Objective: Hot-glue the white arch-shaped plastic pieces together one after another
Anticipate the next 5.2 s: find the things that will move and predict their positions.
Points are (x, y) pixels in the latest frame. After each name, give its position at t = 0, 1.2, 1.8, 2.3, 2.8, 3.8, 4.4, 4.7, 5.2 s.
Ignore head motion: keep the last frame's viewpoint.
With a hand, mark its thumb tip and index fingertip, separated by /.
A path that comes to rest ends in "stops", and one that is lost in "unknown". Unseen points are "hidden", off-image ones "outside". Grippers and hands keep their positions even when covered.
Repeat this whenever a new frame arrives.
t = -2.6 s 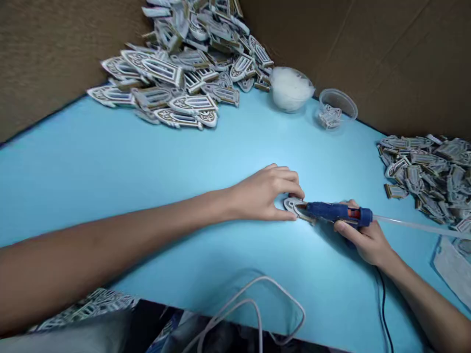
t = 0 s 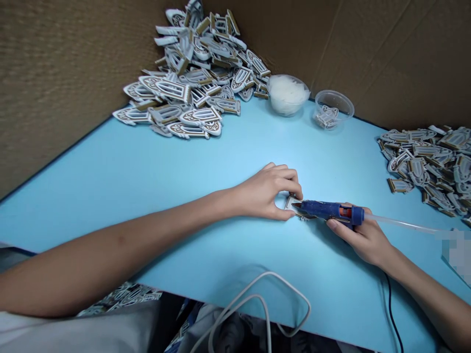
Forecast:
blue hot glue gun: (335, 212) (366, 192) (338, 198) stops
white arch-shaped piece: (297, 207) (298, 202) (298, 170) hidden hidden hidden hidden hidden hidden
white arch-shaped piece: hidden hidden hidden hidden hidden (214, 121) (239, 119) (261, 167) (281, 210)
left hand: (293, 212)/(298, 204) (300, 225)/(306, 197) (294, 174)/(298, 156) outside (265, 118)/(263, 119) (218, 116)/(225, 110) (234, 124)/(246, 132) (261, 170)/(267, 174) (277, 219)/(302, 186)
right hand: (325, 219)/(330, 228) (354, 198)/(352, 203) (345, 212)/(344, 191) (356, 192)/(358, 184) (359, 193)/(355, 187) (294, 135)/(280, 140) (290, 143)/(292, 141) (297, 151)/(293, 145) (292, 207)/(286, 207)

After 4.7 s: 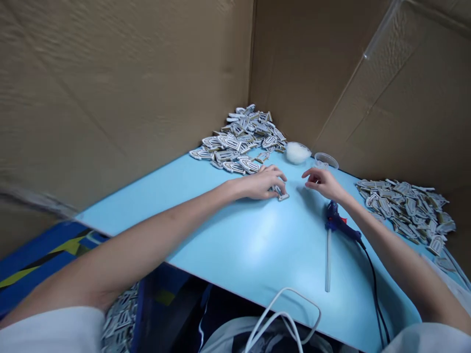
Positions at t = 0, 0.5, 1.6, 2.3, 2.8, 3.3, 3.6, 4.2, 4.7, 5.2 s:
blue hot glue gun: (335, 219) (335, 219) (333, 217) (332, 223) (331, 224) (332, 224) (330, 224) (349, 215) (343, 221) (330, 227)
white arch-shaped piece: (280, 193) (296, 222) (299, 225) (302, 223) (302, 223) (302, 223) (302, 223) (305, 224) (301, 227) (305, 225)
left hand: (280, 196)/(284, 198) (293, 230)/(310, 206) (292, 227)/(307, 210) (302, 233)/(299, 219) (303, 232)/(300, 219) (305, 231)/(300, 219) (304, 232)/(300, 219) (301, 230)/(311, 213) (294, 221)/(304, 220) (299, 227)/(301, 218)
right hand: (305, 185)/(301, 181) (304, 220)/(300, 219) (337, 232)/(341, 227) (327, 228)/(329, 241) (326, 227)/(328, 238) (326, 226)/(329, 238) (326, 226)/(330, 238) (349, 217)/(339, 230) (344, 224)/(334, 236) (324, 229)/(326, 240)

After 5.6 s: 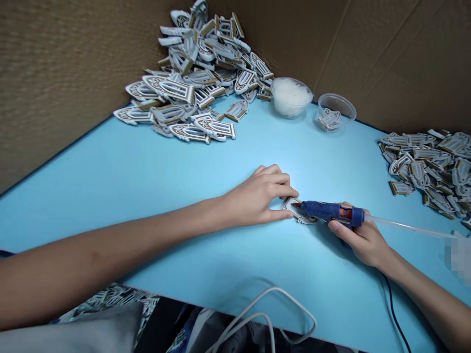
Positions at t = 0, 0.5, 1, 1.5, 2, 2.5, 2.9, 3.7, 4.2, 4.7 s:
blue hot glue gun: (335, 213) (335, 213) (337, 196) stops
white arch-shaped piece: (300, 211) (300, 211) (298, 200) hidden hidden hidden hidden hidden hidden hidden
white arch-shaped piece: (237, 110) (237, 110) (237, 110) (237, 110) (263, 140) (290, 169) (297, 173) (298, 174) (299, 174) (301, 185)
left hand: (294, 215)/(297, 200) (294, 215)/(297, 200) (291, 205)/(286, 195) outside/(457, 115) (257, 120)/(250, 105) (299, 188)/(297, 171) (304, 193)/(300, 175) (305, 196)/(302, 175) (306, 197)/(302, 176) (306, 218)/(309, 172)
right hand: (328, 219)/(342, 237) (326, 221)/(334, 233) (340, 210)/(342, 189) (358, 202)/(362, 193) (360, 193)/(360, 184) (309, 93)/(298, 89) (282, 99)/(284, 86) (295, 81)/(299, 73) (298, 73)/(302, 68) (329, 153)/(328, 160)

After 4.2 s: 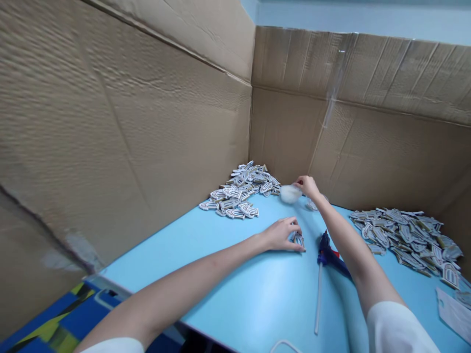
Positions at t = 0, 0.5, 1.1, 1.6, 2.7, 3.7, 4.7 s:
blue hot glue gun: (326, 252) (326, 252) (326, 252) (326, 252) (326, 252) (343, 243) (332, 260)
white arch-shaped piece: (298, 240) (300, 246) (302, 256) (299, 254) (305, 250) (300, 258) (304, 265)
left hand: (304, 254)/(300, 239) (306, 265)/(304, 233) (308, 268)/(304, 239) (307, 268)/(301, 239) (304, 266)/(306, 252) (298, 255)/(304, 246) (306, 267)/(299, 255)
right hand: (292, 184)/(294, 181) (313, 220)/(314, 224) (307, 247)/(306, 254) (310, 254)/(306, 255) (295, 184)/(294, 181) (340, 248)/(336, 259) (328, 266)/(334, 278)

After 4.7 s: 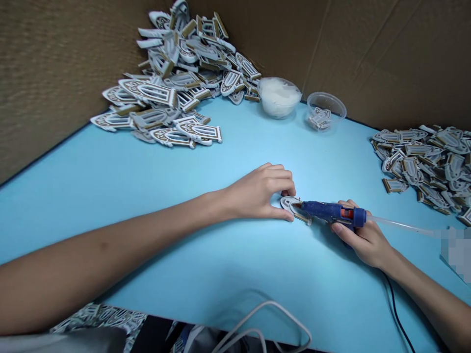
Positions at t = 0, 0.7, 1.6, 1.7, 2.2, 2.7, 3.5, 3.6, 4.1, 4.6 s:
blue hot glue gun: (336, 213) (343, 215) (352, 219) (345, 214) (337, 215) (337, 216) (335, 195) (334, 195) (339, 196) (339, 196)
white arch-shaped piece: (296, 209) (296, 208) (298, 217) (299, 217) (302, 214) (303, 215) (290, 197) (299, 166) hidden hidden
white arch-shaped piece: (200, 129) (200, 129) (200, 129) (200, 129) (200, 129) (200, 129) (200, 129) (200, 129) (206, 130) (213, 131)
left hand: (297, 221)/(289, 202) (299, 222)/(288, 202) (294, 218)/(296, 205) (294, 215)/(296, 203) (296, 215)/(293, 203) (297, 215)/(294, 204) (282, 201)/(279, 192) (299, 175)/(286, 169) (389, 93)/(369, 96) (216, 133)/(222, 132)
right hand: (330, 222)/(334, 232) (341, 227)/(332, 229) (350, 231)/(340, 234) (339, 225)/(336, 232) (331, 225)/(333, 231) (332, 223)/(335, 230) (333, 206)/(335, 182) (333, 206)/(339, 177) (340, 198)/(345, 176) (315, 147)/(300, 143)

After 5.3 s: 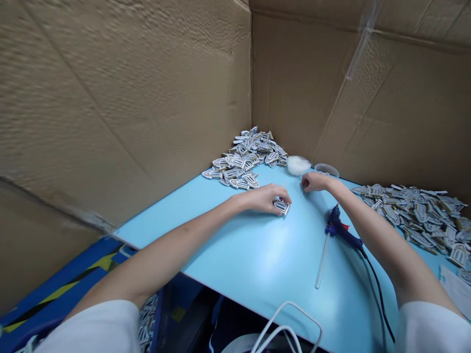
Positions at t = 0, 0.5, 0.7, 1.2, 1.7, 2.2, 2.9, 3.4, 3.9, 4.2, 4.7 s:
blue hot glue gun: (338, 225) (338, 225) (338, 225) (338, 225) (338, 225) (338, 225) (338, 225) (333, 220) (333, 233) stops
white arch-shaped piece: (281, 206) (290, 219) (291, 217) (291, 224) (298, 234) (297, 235) (297, 234) (302, 233) stops
left hand: (282, 215)/(290, 208) (293, 237)/(297, 226) (285, 227)/(295, 217) (284, 224)/(293, 217) (293, 237)/(299, 224) (292, 237)/(299, 225) (294, 236)/(299, 224) (297, 234)/(301, 230) (301, 239)/(300, 229) stops
right hand: (307, 191)/(302, 188) (307, 192)/(302, 191) (308, 191)/(300, 187) (307, 189)/(301, 193) (301, 232)/(297, 235) (298, 233)/(297, 235) (301, 230)/(296, 223) (335, 228)/(337, 228) (329, 237)/(330, 248) (327, 238)/(329, 249) (327, 238)/(332, 250)

